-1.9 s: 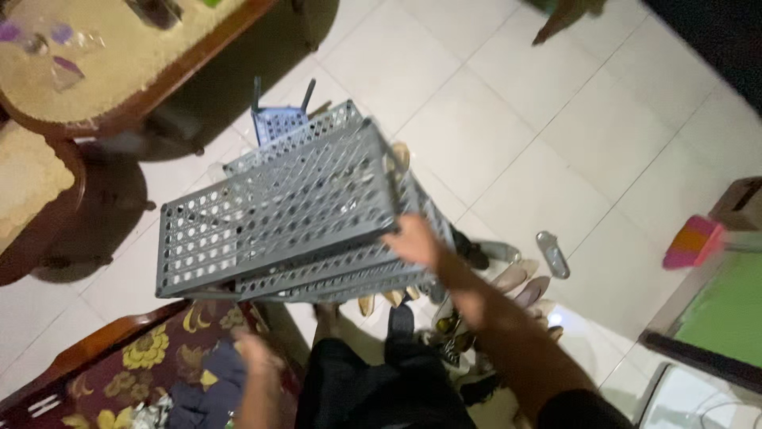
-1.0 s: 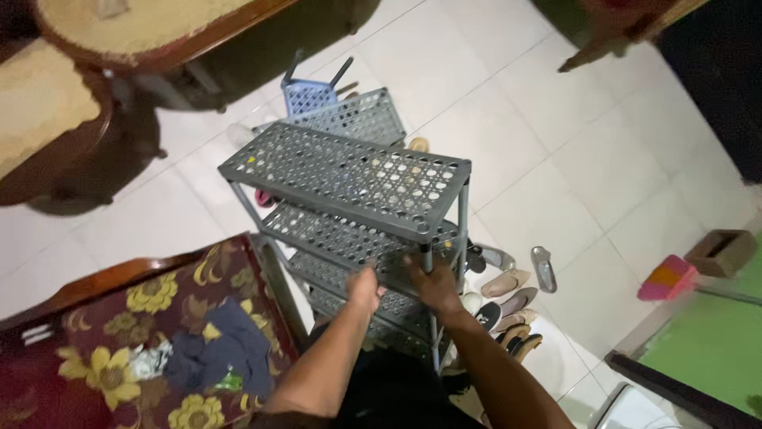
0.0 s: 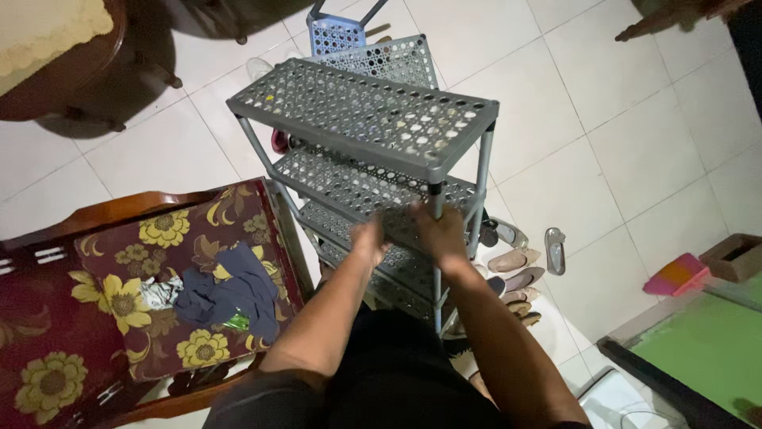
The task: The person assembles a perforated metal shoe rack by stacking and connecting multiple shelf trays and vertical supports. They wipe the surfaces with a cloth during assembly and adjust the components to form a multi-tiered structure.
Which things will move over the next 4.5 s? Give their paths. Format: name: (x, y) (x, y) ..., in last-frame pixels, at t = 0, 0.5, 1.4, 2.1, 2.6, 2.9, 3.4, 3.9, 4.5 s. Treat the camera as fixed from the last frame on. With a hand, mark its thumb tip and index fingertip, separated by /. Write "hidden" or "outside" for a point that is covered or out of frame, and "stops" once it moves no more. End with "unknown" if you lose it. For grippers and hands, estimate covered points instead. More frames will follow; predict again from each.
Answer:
grey multi-tier perforated shoe rack: (371, 226) (359, 216) (422, 223) (435, 244) (433, 248) (437, 243) (422, 237) (397, 220) (364, 218)
grey shelf tier with black-taped legs: (363, 116) (363, 91) (424, 84) (416, 102) (401, 104) (401, 100) (393, 99) (432, 90) (412, 105)
left hand: (379, 210)/(379, 216) (378, 196)/(375, 196) (392, 196)/(395, 200) (389, 207)/(393, 216) (379, 206)/(386, 210) (384, 205)/(386, 209) (379, 210)/(387, 202) (396, 209)/(396, 207) (390, 202)/(392, 198)
right hand: (417, 204)/(416, 221) (417, 183)/(425, 198) (512, 173)/(511, 193) (496, 189)/(503, 205) (489, 184)/(493, 198) (486, 193)/(491, 200) (502, 177)/(505, 188) (526, 186)/(522, 195) (512, 203)/(511, 206)

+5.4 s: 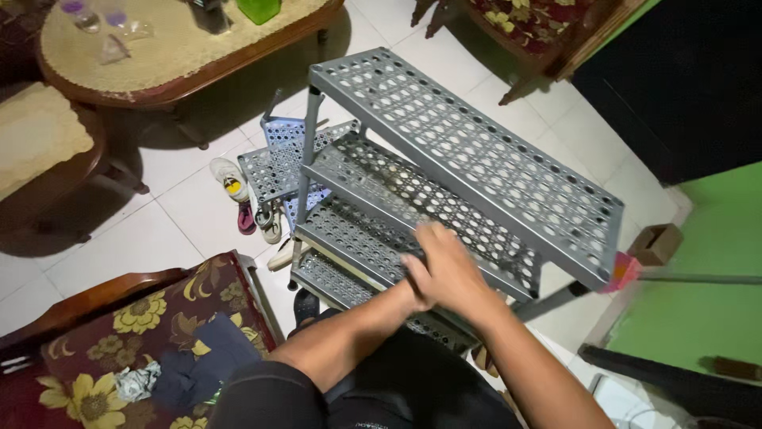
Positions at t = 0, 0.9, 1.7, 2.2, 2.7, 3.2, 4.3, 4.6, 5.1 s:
grey multi-tier perforated shoe rack: (387, 244) (385, 231) (354, 195) (343, 183) (332, 196) (303, 202) (323, 200) (330, 203) (354, 234)
grey shelf tier with black-taped legs: (467, 161) (513, 154) (444, 118) (430, 100) (487, 88) (388, 27) (321, 67) stops
left hand: (445, 255)/(458, 262) (354, 204)/(345, 207) (403, 221)/(393, 222) (389, 222)/(380, 225) (335, 226)/(332, 225) (328, 240)/(326, 236) (335, 220)/(331, 218) (337, 226)/(337, 223) (338, 256)/(350, 244)
right hand: (409, 264)/(414, 243) (448, 232)/(441, 205) (422, 152)/(423, 167) (427, 137)/(421, 157) (454, 108)/(458, 123) (376, 57)/(384, 67) (400, 146)/(403, 157) (432, 169)/(429, 184) (456, 214)/(454, 228)

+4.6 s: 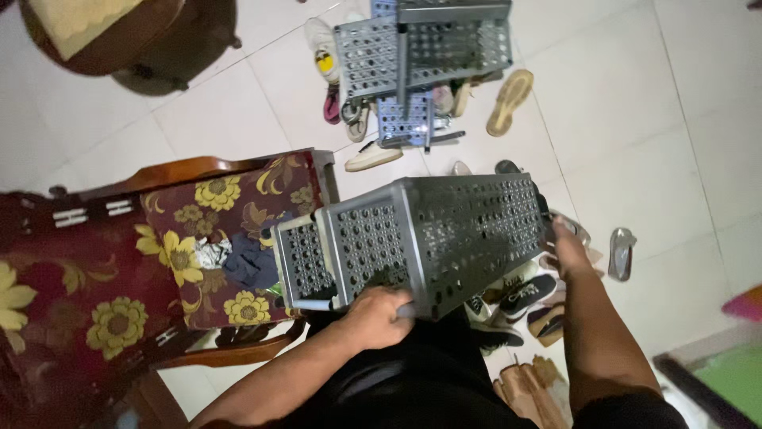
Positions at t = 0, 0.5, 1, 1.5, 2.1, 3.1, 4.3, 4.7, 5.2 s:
grey multi-tier perforated shoe rack: (411, 244) (428, 293) (458, 277) (497, 304) (469, 345) (421, 233) (62, 220) (30, 178) (34, 155)
left hand: (407, 319)/(408, 312) (396, 379)/(413, 363) (391, 336)/(402, 326) (391, 311)/(399, 302) (390, 282)/(396, 266) (271, 217)/(277, 205) outside outside outside
right hand: (558, 219)/(546, 226) (566, 280)/(557, 288) (566, 313)/(566, 314) (604, 381)/(583, 393) outside (546, 305)/(538, 305) (215, 165)/(228, 165) (188, 124)/(198, 125) (292, 239)/(296, 244)

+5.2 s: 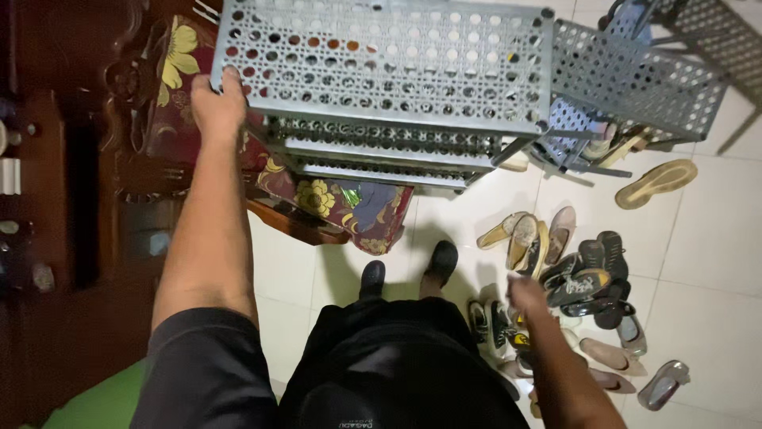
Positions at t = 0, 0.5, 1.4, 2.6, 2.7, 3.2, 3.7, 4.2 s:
grey multi-tier perforated shoe rack: (381, 89) (370, 106) (426, 60) (518, 81) (525, 71) (523, 77) (508, 93) (531, 100)
dark blue wiping cloth: (371, 205) (371, 205) (442, 244) (479, 107) (382, 128) (589, 110) (623, 110) (466, 139)
left hand: (230, 69)/(218, 78) (186, 64)/(177, 71) outside (374, 136)/(357, 114) (373, 134)/(360, 115) (377, 129)/(366, 107) (364, 134)/(358, 117) (363, 99)/(346, 84)
right hand: (501, 274)/(500, 279) (482, 277)/(488, 269) (421, 242)/(425, 234) (477, 99)/(471, 71) (417, 114)/(402, 85) (612, 64)/(626, 33) (636, 58)/(661, 15) (490, 156)/(478, 117)

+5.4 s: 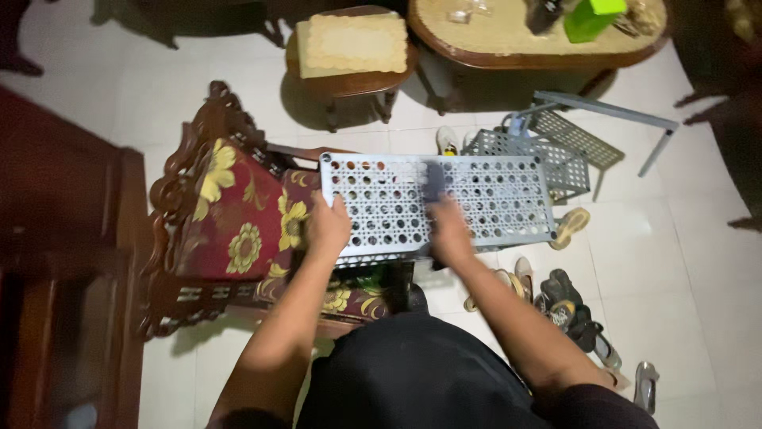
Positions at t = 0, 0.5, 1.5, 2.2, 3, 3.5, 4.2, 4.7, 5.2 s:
grey multi-tier perforated shoe rack: (435, 209) (441, 197) (454, 198) (446, 190) (458, 168) (452, 175) (443, 186) (445, 185) (451, 183)
dark blue wiping cloth: (436, 197) (547, 195) (561, 226) (534, 251) (473, 223) (491, 228) (500, 179) (487, 157) (379, 149)
left hand: (338, 197)/(322, 194) (354, 191)/(341, 188) (366, 195)/(351, 184) (352, 185)/(351, 191) (361, 161)/(361, 174) (360, 160)/(359, 169) (353, 168)/(351, 175) (354, 177)/(352, 177) (355, 176)/(353, 176)
right hand: (438, 223)/(432, 207) (535, 203)/(534, 189) (563, 235)/(569, 232) (552, 250)/(552, 242) (452, 221)/(453, 215) (491, 247)/(485, 233) (483, 203)/(479, 190) (486, 184)/(483, 172) (406, 171)/(401, 158)

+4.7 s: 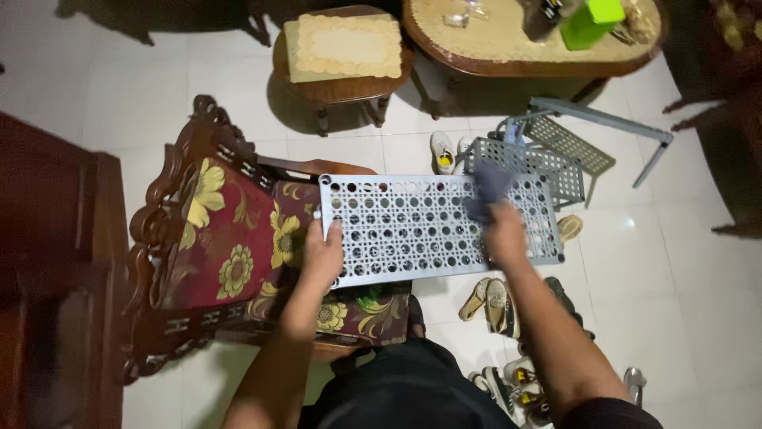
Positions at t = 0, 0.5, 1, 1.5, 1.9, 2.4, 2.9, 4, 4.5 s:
grey multi-tier perforated shoe rack: (441, 229) (447, 226) (430, 229) (417, 210) (421, 233) (442, 238) (448, 241) (499, 180) (425, 177)
dark blue wiping cloth: (487, 191) (364, 190) (567, 234) (558, 204) (491, 222) (529, 143) hidden hidden hidden
left hand: (336, 223)/(334, 220) (336, 224)/(334, 222) (336, 225)/(338, 229) (283, 219)/(265, 219) (462, 280)/(464, 224) (472, 289)/(487, 234) (545, 308)/(550, 256) (492, 220)/(499, 215) (366, 163)/(369, 161)
right hand: (486, 221)/(483, 207) (395, 214)/(389, 199) (568, 232)/(561, 233) (559, 218)/(553, 207) (501, 245)/(492, 219) (532, 183)/(534, 166) (539, 188)/(540, 174) (612, 192)/(599, 186) (504, 251)/(498, 243)

